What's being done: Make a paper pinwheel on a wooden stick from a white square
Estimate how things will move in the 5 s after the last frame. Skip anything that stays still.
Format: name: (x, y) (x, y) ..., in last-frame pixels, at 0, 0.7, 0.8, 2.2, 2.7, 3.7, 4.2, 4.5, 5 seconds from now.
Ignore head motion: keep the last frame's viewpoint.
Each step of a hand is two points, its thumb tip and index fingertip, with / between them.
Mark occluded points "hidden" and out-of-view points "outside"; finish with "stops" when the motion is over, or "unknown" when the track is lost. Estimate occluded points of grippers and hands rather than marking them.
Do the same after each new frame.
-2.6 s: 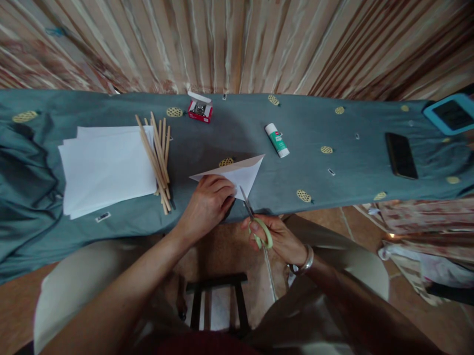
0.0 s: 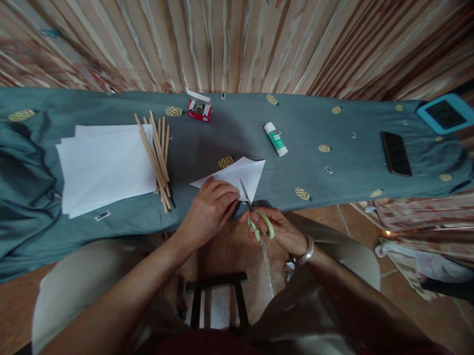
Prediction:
left hand: (237, 202)/(241, 201) (234, 202)/(239, 203) (235, 203)/(239, 203) (234, 202)/(237, 202) (234, 202)/(237, 202) (237, 204)/(241, 203) (242, 205)/(245, 204) (244, 206)/(248, 207) (244, 207)/(248, 208)
right hand: (250, 212)/(242, 227) (247, 215)/(246, 228) (247, 215)/(246, 228) (244, 219)/(247, 229) (245, 219)/(248, 229) (249, 217)/(250, 228) (253, 215)/(254, 228) (251, 213)/(250, 225) (251, 213)/(252, 229)

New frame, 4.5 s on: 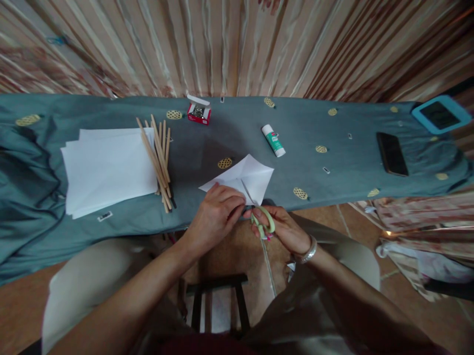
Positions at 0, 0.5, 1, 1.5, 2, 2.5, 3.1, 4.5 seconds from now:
creased white paper square: (241, 177) (241, 177) (241, 177) (241, 178) (241, 178) (241, 177) (236, 184) (229, 168)
green-handled scissors: (256, 209) (255, 209) (255, 209) (255, 209) (255, 210) (255, 209) (269, 222) (259, 206)
left hand: (244, 206)/(247, 207) (243, 207)/(247, 207) (243, 207)/(247, 208) (243, 207)/(246, 208) (243, 207)/(246, 207) (243, 207)/(246, 208) (222, 190)/(224, 194) (231, 197)/(251, 182)
right hand: (250, 212)/(249, 224) (250, 212)/(251, 229) (248, 213)/(252, 227) (248, 213)/(253, 227) (249, 212)/(253, 227) (250, 211)/(251, 227) (277, 237)/(271, 240) (252, 210)/(259, 224)

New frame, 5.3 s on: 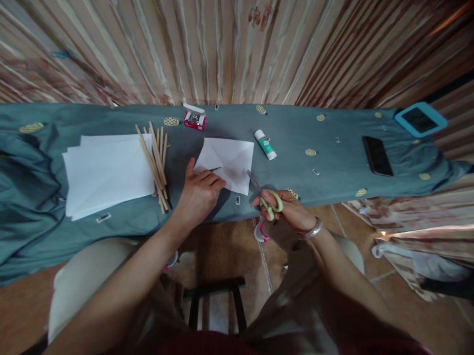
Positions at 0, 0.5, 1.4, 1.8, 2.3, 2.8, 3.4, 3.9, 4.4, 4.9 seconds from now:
green-handled scissors: (261, 193) (257, 197) (260, 211) (263, 218) (255, 214) stops
left hand: (219, 184)/(226, 189) (224, 187)/(232, 187) (225, 188)/(236, 187) (223, 188)/(235, 182) (223, 189)/(231, 188) (225, 191)/(233, 190) (226, 192)/(235, 192) stops
right hand: (261, 191)/(254, 207) (260, 192)/(249, 209) (264, 211)/(250, 226) (269, 224)/(260, 238) (257, 219)/(247, 231) (252, 222)/(246, 231) (250, 222)/(247, 232) stops

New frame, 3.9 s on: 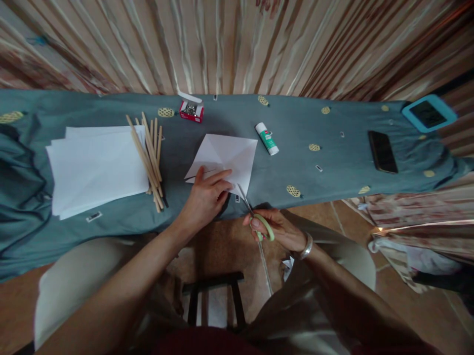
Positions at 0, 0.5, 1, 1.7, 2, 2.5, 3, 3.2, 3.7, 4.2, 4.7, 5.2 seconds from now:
creased white paper square: (223, 164) (223, 164) (222, 163) (222, 162) (222, 162) (221, 162) (222, 161) (222, 161) (223, 165) (231, 171) stops
left hand: (224, 190)/(232, 191) (224, 190)/(231, 192) (224, 190)/(232, 192) (224, 190)/(232, 191) (224, 190)/(232, 191) (224, 189)/(231, 192) (225, 188)/(232, 191) (226, 188)/(232, 190) (228, 190)/(233, 191) (231, 196)/(237, 198) (232, 200)/(238, 201) (232, 200)/(238, 200)

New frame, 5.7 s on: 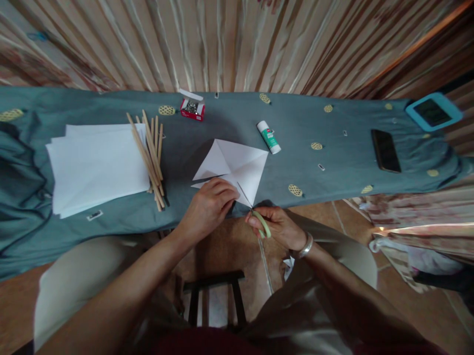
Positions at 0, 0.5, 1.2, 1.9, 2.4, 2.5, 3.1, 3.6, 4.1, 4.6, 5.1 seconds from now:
creased white paper square: (232, 173) (231, 172) (231, 171) (231, 173) (232, 174) (232, 174) (232, 176) (233, 175) (231, 168) (219, 160) (215, 161)
green-handled scissors: (253, 211) (253, 211) (253, 211) (252, 208) (253, 208) (253, 208) (253, 209) (253, 209) (254, 211) (268, 216) (273, 199)
left hand: (235, 199)/(239, 199) (234, 198)/(240, 198) (232, 198)/(239, 198) (232, 199)/(239, 199) (234, 200)/(240, 200) (234, 201)/(241, 201) (234, 200)/(241, 202) (235, 201)/(241, 202) (223, 192)/(232, 192) (200, 173)/(209, 181) (198, 177)/(208, 189)
right hand: (247, 219)/(251, 230) (247, 219)/(251, 230) (248, 218)/(252, 229) (246, 216)/(249, 227) (246, 213)/(253, 226) (246, 214)/(253, 227) (246, 215)/(254, 227) (246, 216)/(254, 228) (253, 217)/(259, 232) (287, 227)/(264, 241) (285, 203)/(258, 220)

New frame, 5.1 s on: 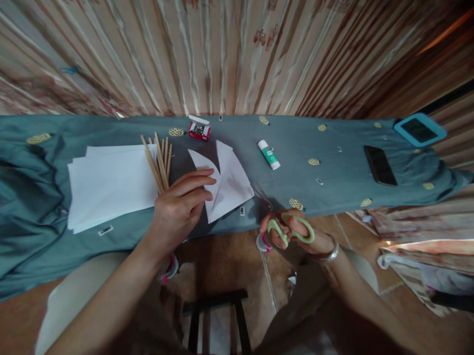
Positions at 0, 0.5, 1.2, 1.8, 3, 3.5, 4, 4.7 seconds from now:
green-handled scissors: (276, 214) (258, 216) (264, 218) (265, 225) (256, 230) stops
left hand: (206, 194)/(215, 205) (213, 195)/(213, 193) (232, 213)/(235, 202) (212, 197)/(218, 196) (220, 214)/(225, 208) stops
right hand: (288, 218)/(262, 235) (256, 220)/(250, 236) (262, 219)/(254, 236) (268, 227)/(257, 245) (254, 240)/(249, 246) stops

